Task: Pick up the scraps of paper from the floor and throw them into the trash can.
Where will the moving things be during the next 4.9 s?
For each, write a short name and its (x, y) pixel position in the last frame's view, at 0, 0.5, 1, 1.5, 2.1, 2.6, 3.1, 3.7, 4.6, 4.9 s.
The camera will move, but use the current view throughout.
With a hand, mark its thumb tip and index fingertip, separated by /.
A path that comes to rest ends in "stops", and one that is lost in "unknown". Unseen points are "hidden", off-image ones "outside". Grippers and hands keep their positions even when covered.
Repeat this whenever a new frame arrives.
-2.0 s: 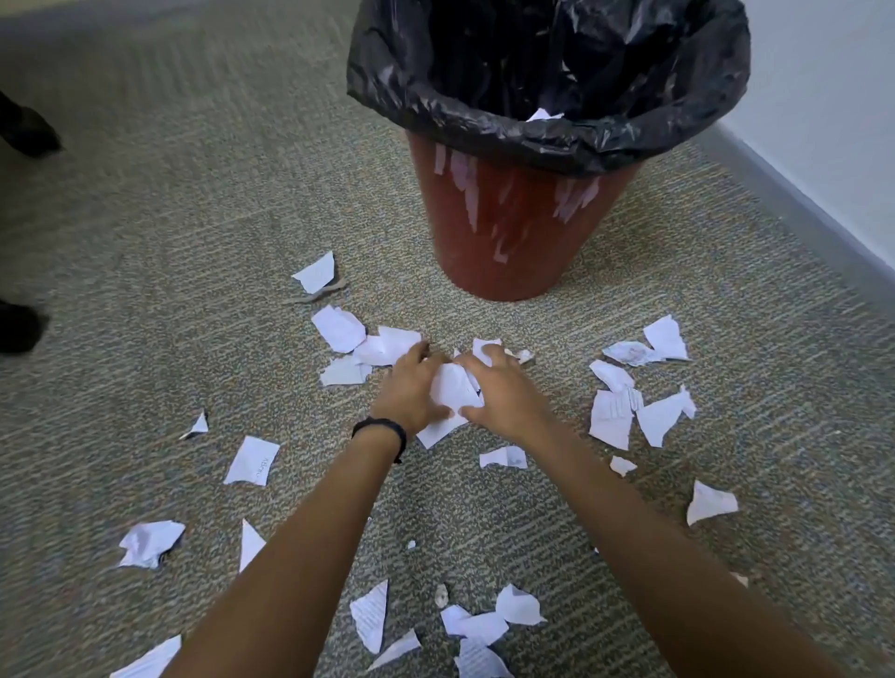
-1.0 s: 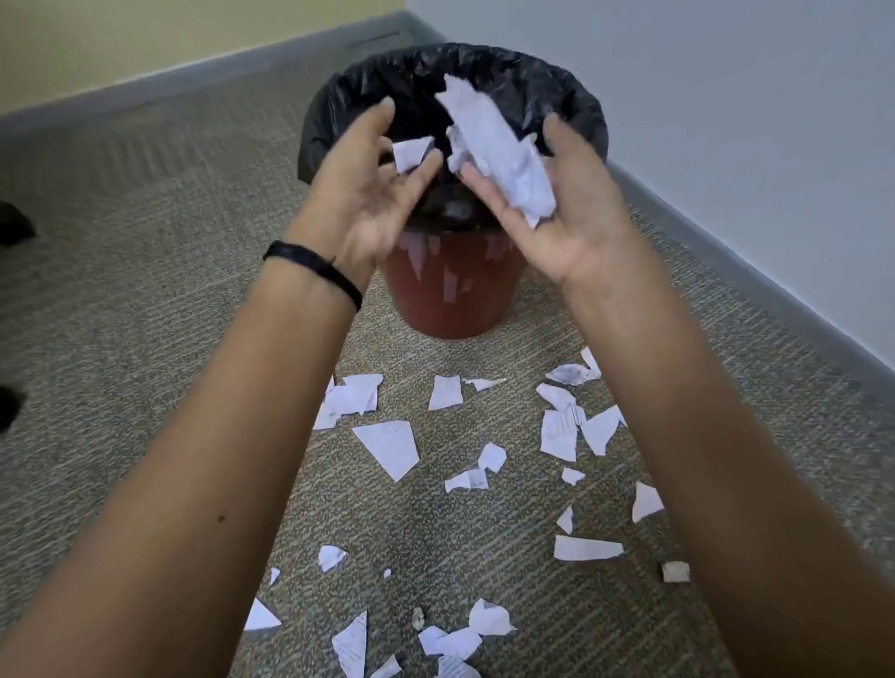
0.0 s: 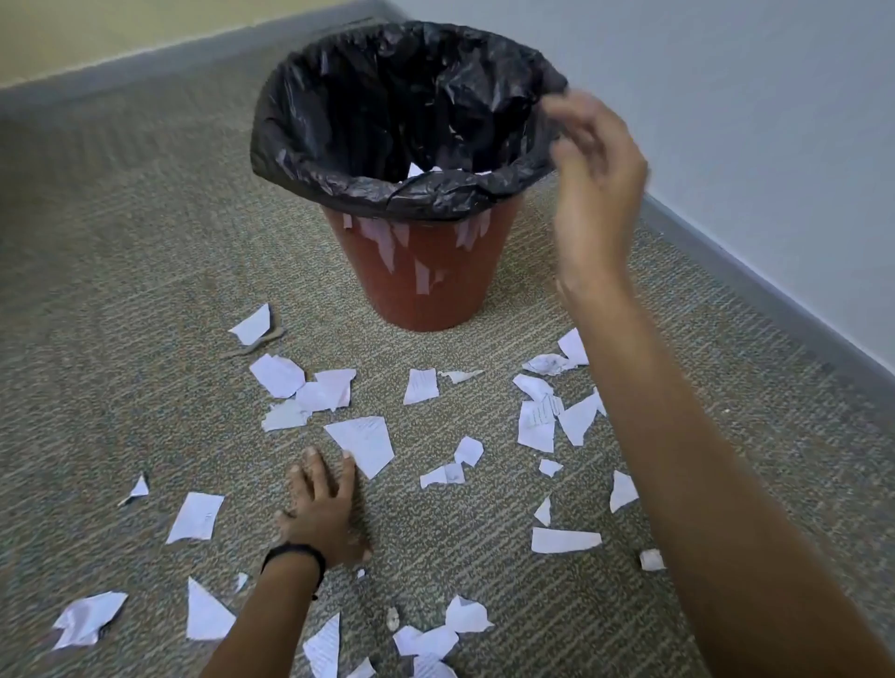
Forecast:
bunch of crumpled paper scraps: (559, 356) (553, 356) (563, 350) (557, 351) (474, 111) (482, 167) (482, 167) (482, 167) hidden hidden
bunch of printed paper scraps: (550, 422) (550, 422) (550, 422) (550, 422) (550, 422) (552, 420) (547, 422) (524, 451) (408, 152) hidden
left hand: (373, 546)/(346, 452) (373, 547)/(346, 452) (372, 545)/(346, 452) (371, 548)/(348, 450) (369, 550)/(346, 451) (370, 549)/(347, 450) (370, 549)/(347, 450) (376, 517)/(348, 444) (360, 451)/(391, 410) (384, 460)/(383, 421)
right hand: (557, 156)/(546, 116) (515, 384)/(545, 333) (547, 368)/(552, 347) (536, 362)/(549, 358) (420, 113)/(450, 100) (544, 419)/(577, 390) (536, 429)/(567, 383) (515, 450)/(521, 426) (504, 106)/(508, 36) (578, 385)/(564, 363)

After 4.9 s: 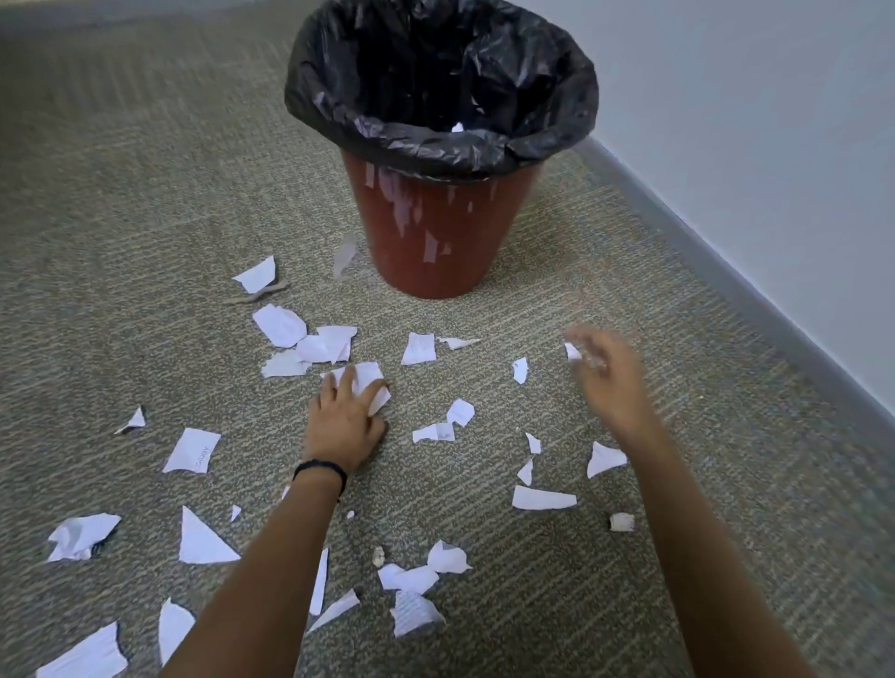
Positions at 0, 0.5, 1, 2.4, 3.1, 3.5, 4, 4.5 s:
large four-sided paper scrap: (364, 383) (372, 376) (417, 248) hidden hidden hidden hidden hidden
paper strip with small scraps: (543, 498) (539, 499) (533, 491) (527, 471) hidden hidden hidden hidden
pair of pointed paper scraps: (323, 594) (323, 594) (323, 594) (323, 594) (323, 594) (323, 594) (323, 594) (343, 601)
small rectangular paper scrap: (622, 521) (622, 521) (622, 521) (622, 521) (622, 521) (622, 521) (602, 513) (593, 512)
left hand: (379, 413)/(381, 378) (352, 388)/(362, 354) (408, 244)/(411, 250) (271, 529)/(272, 431) (266, 526)/(275, 431) (267, 530)/(277, 431) (297, 490)/(302, 451) (349, 603)/(376, 519)
right hand: (572, 353)/(561, 332) (547, 479)/(567, 425) (525, 499)/(519, 434) (518, 450)/(523, 441) (511, 60)/(519, 20) (613, 465)/(593, 445) (559, 518)/(555, 535) (408, 626)/(385, 525)

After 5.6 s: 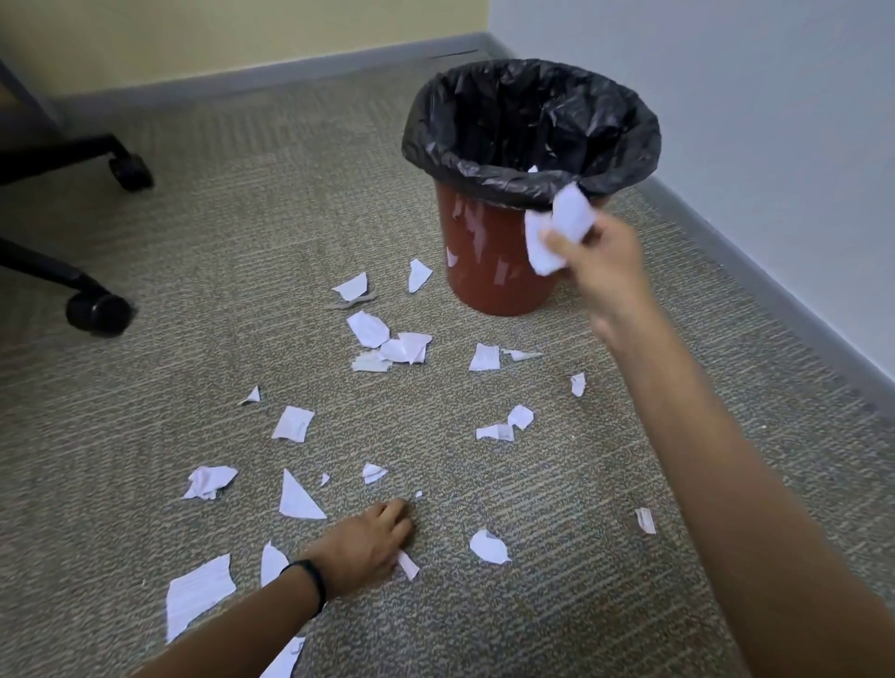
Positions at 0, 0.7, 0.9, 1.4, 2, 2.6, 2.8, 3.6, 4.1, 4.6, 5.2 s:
pair of pointed paper scraps: (406, 563) (390, 558) (390, 551) (389, 553) (457, 334) hidden hidden hidden hidden hidden hidden
bunch of small paper scraps: (505, 426) (505, 426) (505, 426) (505, 426) (486, 436) (499, 438) (530, 350) hidden hidden hidden hidden
small folded paper scrap: (373, 472) (373, 472) (373, 472) (373, 472) (373, 472) (373, 472) (373, 472) (373, 472) (396, 479) (418, 486) (425, 475)
left hand: (389, 582)/(395, 543) (385, 525)/(404, 512) (382, 524)/(400, 491) (382, 525)/(387, 520) (440, 337)/(432, 339) (411, 225)/(408, 219) (328, 449)/(318, 394) (288, 527)/(286, 447) (297, 546)/(318, 482) (317, 503)/(322, 463) (329, 477)/(317, 473)
right hand: (535, 236)/(547, 213) (608, 252)/(588, 215) (591, 353)/(578, 326) (559, 397)/(551, 393) (490, 438)/(489, 425) (507, 437)/(501, 440) (521, 358)/(522, 354) (495, 267)/(475, 237) (396, 483)/(354, 470) (426, 476)/(406, 482) (433, 490)/(417, 494)

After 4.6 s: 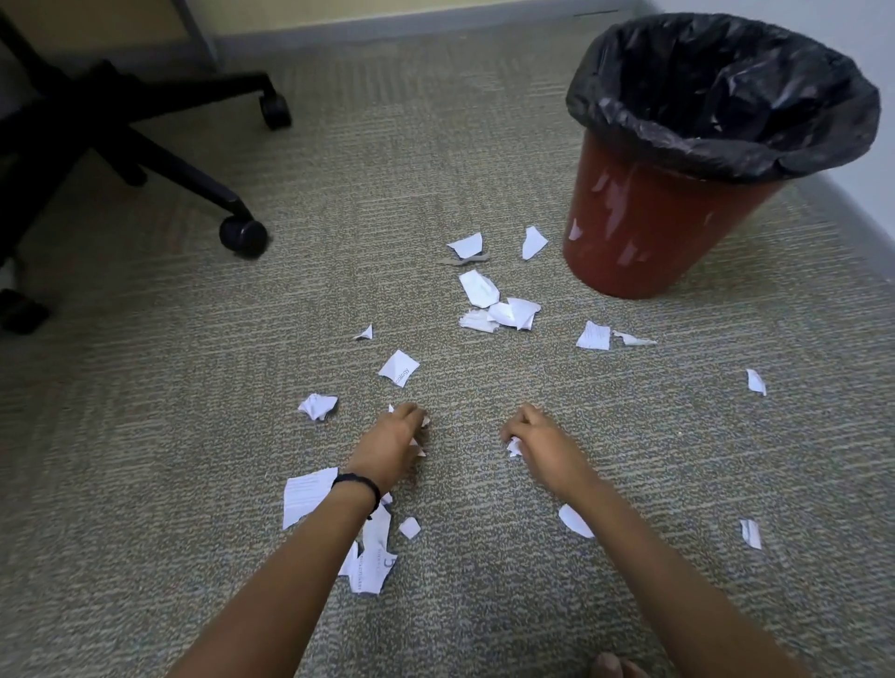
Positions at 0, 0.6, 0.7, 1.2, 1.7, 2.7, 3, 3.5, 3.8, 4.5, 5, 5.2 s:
small folded paper scrap: (513, 447) (525, 437) (527, 435) (734, 118) hidden hidden hidden hidden hidden hidden hidden hidden
rounded paper scrap: (575, 521) (575, 521) (575, 521) (575, 521) (575, 521) (742, 248) (762, 104) hidden hidden hidden hidden hidden
triangular paper scrap: (407, 435) (407, 435) (407, 435) (407, 435) (407, 435) (407, 435) (407, 435) (407, 435) (407, 435) (395, 432) stops
lined paper scraps: (308, 495) (308, 495) (308, 495) (308, 495) (308, 495) (308, 495) (308, 495) (308, 495) (308, 495) (308, 495) (328, 494) (328, 492)
left hand: (418, 441)/(426, 406) (431, 421)/(419, 415) (430, 419)/(419, 415) (424, 416)/(418, 418) (432, 398)/(427, 406) (505, 297)/(510, 274) (389, 387)/(388, 365) (368, 495)/(367, 449) (382, 568)/(357, 526) (367, 522)/(361, 521) (345, 513)/(325, 475) (340, 511)/(325, 479)
right hand: (524, 440)/(502, 441) (529, 454)/(511, 454) (522, 439)/(517, 447) (747, 106)/(747, 88) (604, 401)/(587, 385) (736, 264)/(742, 240) (761, 102)/(784, 66) (444, 442)/(424, 409) (414, 523)/(360, 484) (411, 478)/(407, 481) (406, 453)/(395, 448) (402, 446)/(392, 450)

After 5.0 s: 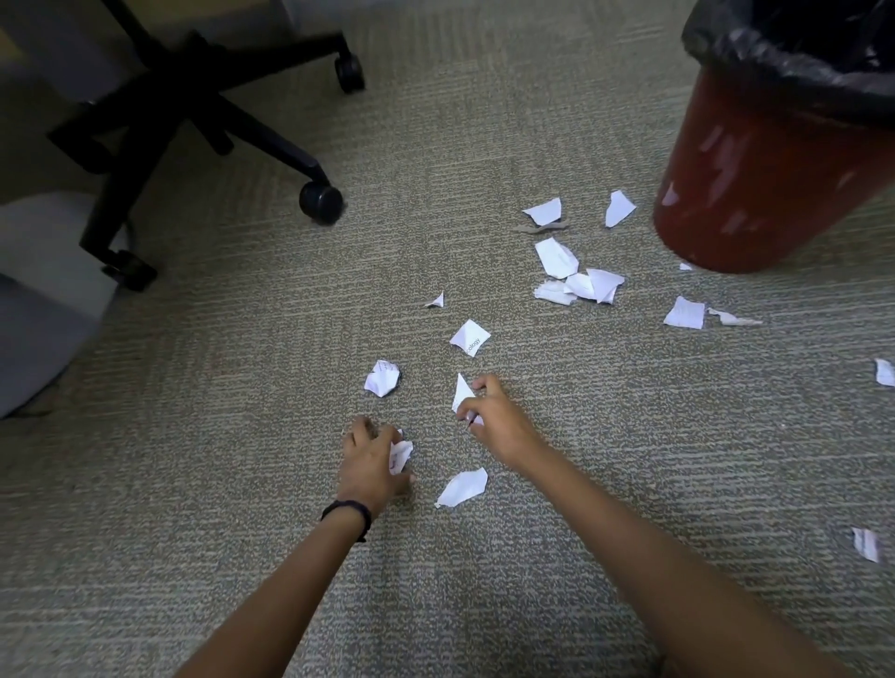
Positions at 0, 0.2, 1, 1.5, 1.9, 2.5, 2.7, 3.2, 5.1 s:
triangular paper scrap: (464, 397) (460, 398) (510, 395) outside hidden hidden hidden hidden hidden
lined paper scraps: (399, 456) (398, 454) (387, 458) (439, 377) (798, 60) outside hidden hidden hidden
small rectangular paper scrap: (866, 544) (866, 544) (866, 544) (866, 544) (866, 544) (873, 539) outside outside hidden
left hand: (414, 475)/(395, 438) (410, 473)/(396, 441) (399, 464)/(379, 440) (448, 373)/(435, 380) (810, 64)/(758, 88) (894, 69)/outside (692, 228)/(727, 195) (495, 489)/(473, 451) (836, 19)/(819, 21)
right hand: (475, 423)/(463, 417) (471, 416)/(461, 419) (496, 402)/(500, 392) outside outside (867, 542)/(866, 540) (883, 531)/(890, 541) outside (869, 402)/(867, 368)

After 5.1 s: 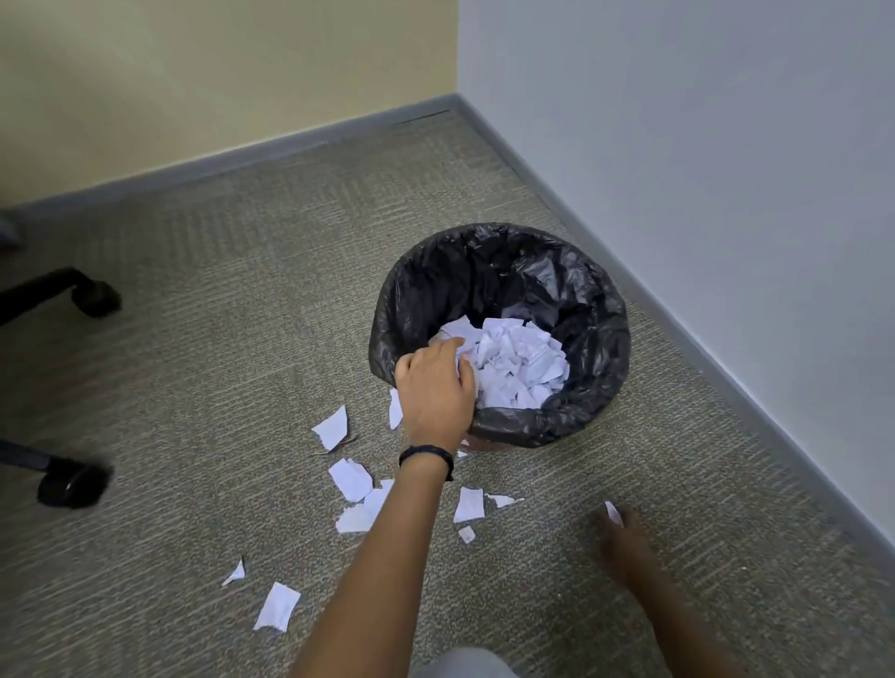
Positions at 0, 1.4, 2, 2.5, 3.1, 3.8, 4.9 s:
creased white paper scrap: (378, 500) (378, 500) (394, 492) (357, 445) hidden hidden hidden
squarish paper scrap: (468, 505) (468, 505) (460, 517) (459, 514) (453, 521) (420, 515) (368, 544)
thin paper sliver: (503, 499) (503, 499) hidden hidden hidden hidden (430, 444)
left hand: (463, 351)/(459, 335) (375, 523)/(362, 483) (378, 512)/(400, 472) (355, 458)/(358, 480) (354, 425)/(333, 393) (353, 560)/(339, 500) (346, 508)/(344, 511)
right hand: (610, 544)/(605, 504) (495, 537)/(493, 482) (476, 518)/(456, 484) (473, 526)/(457, 480) (471, 576)/(458, 535) (450, 545)/(420, 506) (415, 448)/(398, 451)

